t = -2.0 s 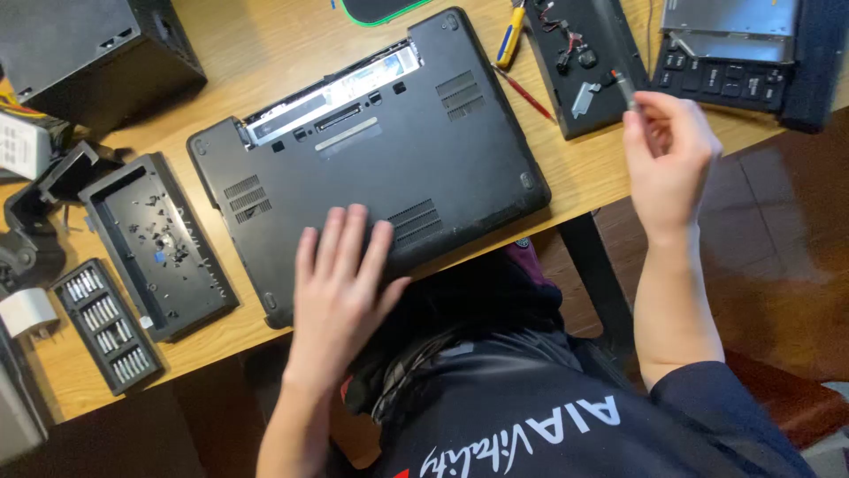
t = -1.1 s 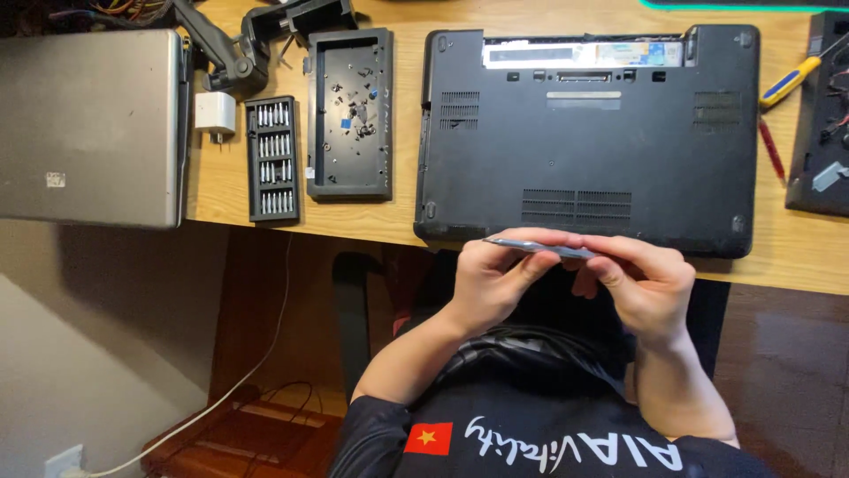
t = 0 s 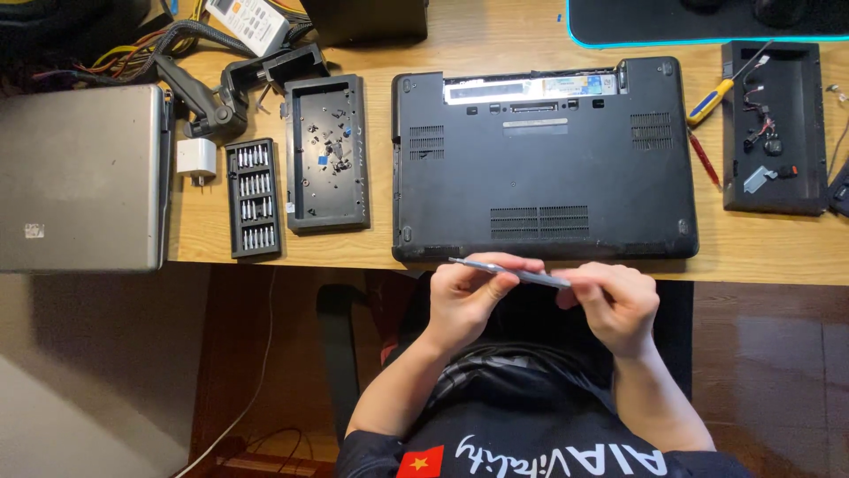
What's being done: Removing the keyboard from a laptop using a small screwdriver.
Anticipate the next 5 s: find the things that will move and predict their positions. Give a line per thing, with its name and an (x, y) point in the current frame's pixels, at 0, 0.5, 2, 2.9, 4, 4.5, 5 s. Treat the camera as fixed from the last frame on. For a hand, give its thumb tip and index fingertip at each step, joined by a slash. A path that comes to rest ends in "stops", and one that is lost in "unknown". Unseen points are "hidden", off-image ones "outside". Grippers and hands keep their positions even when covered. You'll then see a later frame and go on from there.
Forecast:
silver precision screwdriver: (515, 272) (500, 262) (524, 297) stops
left hand: (515, 277)/(522, 263) (501, 263)/(511, 251) (532, 306)/(542, 284) (535, 302)/(544, 281) (527, 296)/(536, 280) stops
right hand: (572, 276)/(566, 271) (554, 274)/(555, 257) (576, 297)/(581, 290) (576, 295)/(580, 288) (577, 293)/(580, 293) (578, 287)/(581, 288) (575, 294)/(577, 285)

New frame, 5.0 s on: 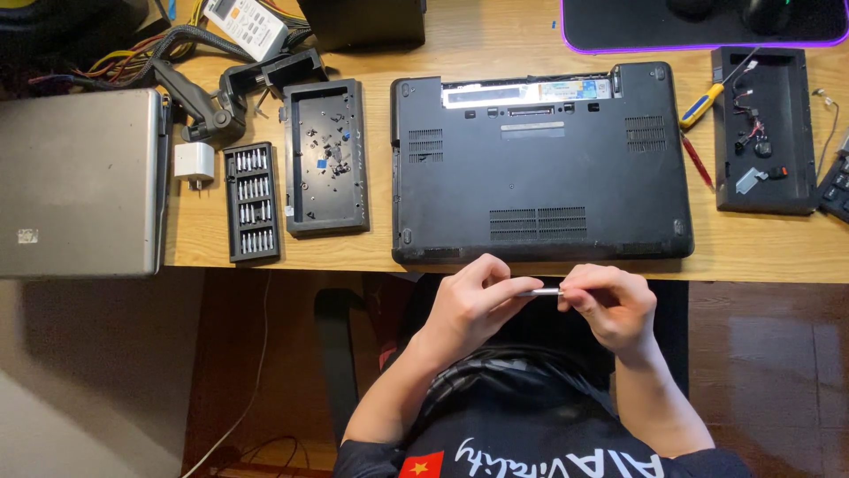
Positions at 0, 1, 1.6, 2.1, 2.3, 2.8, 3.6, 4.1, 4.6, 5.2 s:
silver precision screwdriver: (519, 293) (520, 291) (519, 293) (516, 293) (516, 294) (515, 293) (521, 291) (465, 259) (213, 180) (223, 174)
left hand: (525, 297)/(534, 280) (526, 294)/(533, 277) (530, 298)/(538, 279) (529, 296)/(538, 277) (528, 297)/(540, 279) (529, 296)/(539, 279) (528, 293)/(541, 275) (478, 269)/(469, 242) (220, 184)/(203, 163) (234, 179)/(224, 168)
right hand: (571, 295)/(572, 287) (563, 286)/(569, 280) (570, 290)/(571, 283) (563, 292)/(563, 286) (569, 289)/(561, 286) (570, 290)/(563, 284) (566, 286)/(564, 278) (582, 276)/(585, 242) (633, 223)/(627, 218) (619, 219)/(612, 221)

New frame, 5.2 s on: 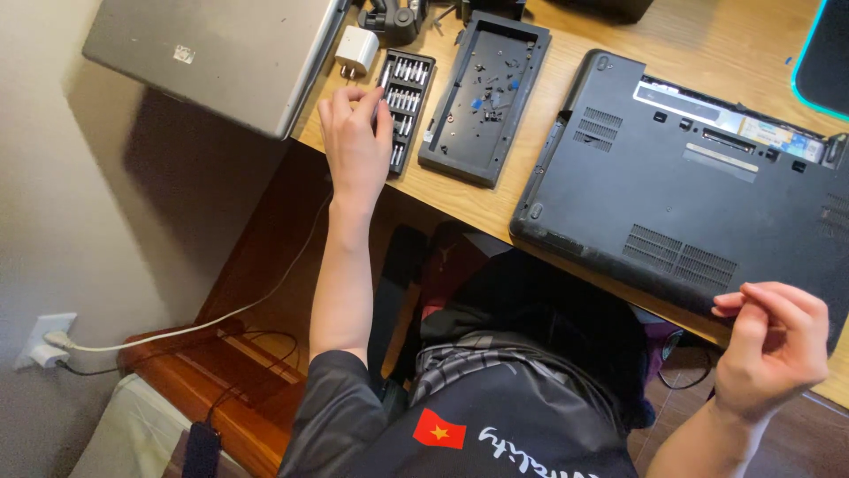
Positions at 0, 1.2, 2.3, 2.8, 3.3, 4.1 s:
silver precision screwdriver: (379, 96) (373, 112) stops
black laptop battery: hidden outside hidden hidden outside (722, 98)
left hand: (385, 105)/(380, 90) (646, 270)/(679, 227) (637, 292)/(690, 238) (633, 294)/(684, 236) (660, 262)/(682, 217) (662, 251)/(681, 208)
right hand: (756, 299)/(748, 298) outside unknown

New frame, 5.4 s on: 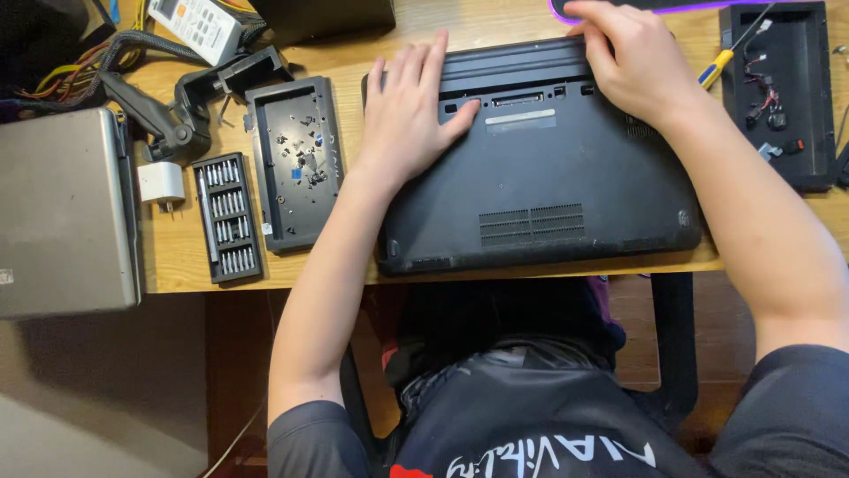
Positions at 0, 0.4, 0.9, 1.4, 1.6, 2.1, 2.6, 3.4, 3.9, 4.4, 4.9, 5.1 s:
black laptop battery: (511, 66) (515, 67) (519, 67) (521, 63) (537, 89) stops
yellow-handled screwdriver: (718, 64) (718, 64) (718, 64) (718, 64) (718, 64) (718, 64) (718, 64) (718, 64) (728, 60) (738, 56) (732, 58) (731, 57)
left hand: (474, 108)/(436, 31) (464, 86)/(436, 56) (451, 75)/(433, 54) (435, 74)/(429, 45) (483, 173)/(480, 133) (512, 240)/(503, 200) (548, 274)/(535, 196) (569, 270)/(556, 200) (569, 263)/(551, 196) (556, 262)/(552, 203) (559, 268)/(551, 204) (565, 272)/(551, 203)

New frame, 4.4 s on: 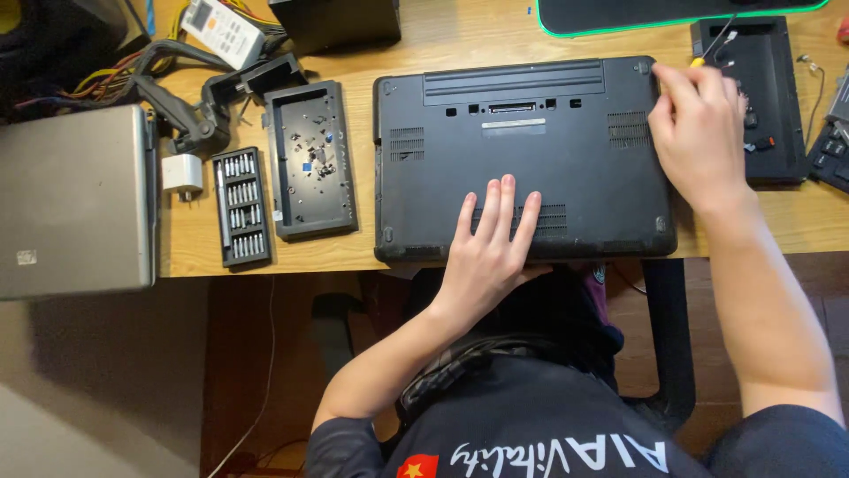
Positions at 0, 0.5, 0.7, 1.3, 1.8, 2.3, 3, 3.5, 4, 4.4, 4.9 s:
black Dell laptop: (523, 162) (521, 163) (519, 160) (517, 162) (521, 179) (512, 195) (575, 176) (377, 144) (439, 145) (518, 168) (538, 190)
yellow-handled screwdriver: (696, 66) (695, 71) (694, 71) (689, 112) (696, 97) stops
left hand: (539, 250)/(532, 191) (543, 257)/(531, 192) (548, 260)/(531, 190) (549, 260)/(532, 189) (526, 251)/(533, 215) (525, 262)/(546, 230) (527, 275)/(504, 240) (394, 235)/(371, 225) (466, 259)/(414, 220) (483, 262)/(456, 224) (485, 277)/(496, 257)
right hand: (665, 103)/(656, 79) (686, 128)/(682, 120) (678, 134)/(679, 124) (688, 75)/(691, 69) (641, 170)/(669, 123) (664, 208)/(668, 169) (595, 210)/(578, 175) (552, 223)/(552, 178) (569, 211)/(588, 164) (632, 195)/(666, 144) (659, 181)/(695, 121)

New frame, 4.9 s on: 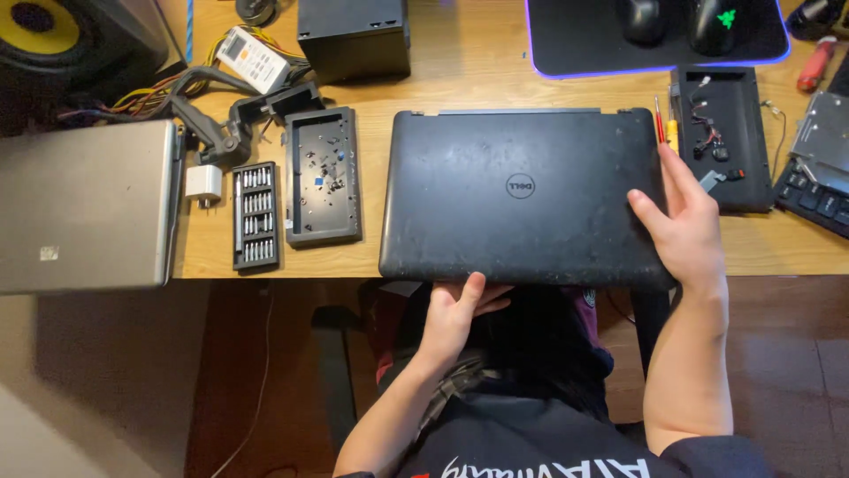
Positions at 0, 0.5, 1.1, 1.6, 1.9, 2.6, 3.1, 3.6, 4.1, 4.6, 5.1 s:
black Dell laptop: (525, 197) (521, 185) (513, 175) (490, 178) stops
silver HP laptop: (84, 206) (84, 206) (84, 206) (84, 206) (84, 206) (62, 202) (72, 205) (75, 204) (83, 202) (61, 200) (40, 237)
left hand: (475, 273)/(487, 261) (465, 265)/(479, 268) (442, 277)/(469, 273) (292, 304)/(320, 284) (128, 307)/(128, 284) (93, 267)/(108, 256) (69, 262)/(74, 259) (54, 269)/(58, 261) (31, 255)/(35, 241) (27, 247)/(40, 230) (7, 310)/(26, 282)
right hand: (634, 196)/(664, 146) (633, 180)/(653, 138) (632, 178)/(636, 147) (636, 177)/(632, 153) (629, 175)/(622, 156) (616, 178)/(608, 162) (615, 179)/(607, 164) (620, 183)/(610, 167) (622, 181)/(612, 165) (632, 179)/(621, 163) (640, 185)/(631, 168)

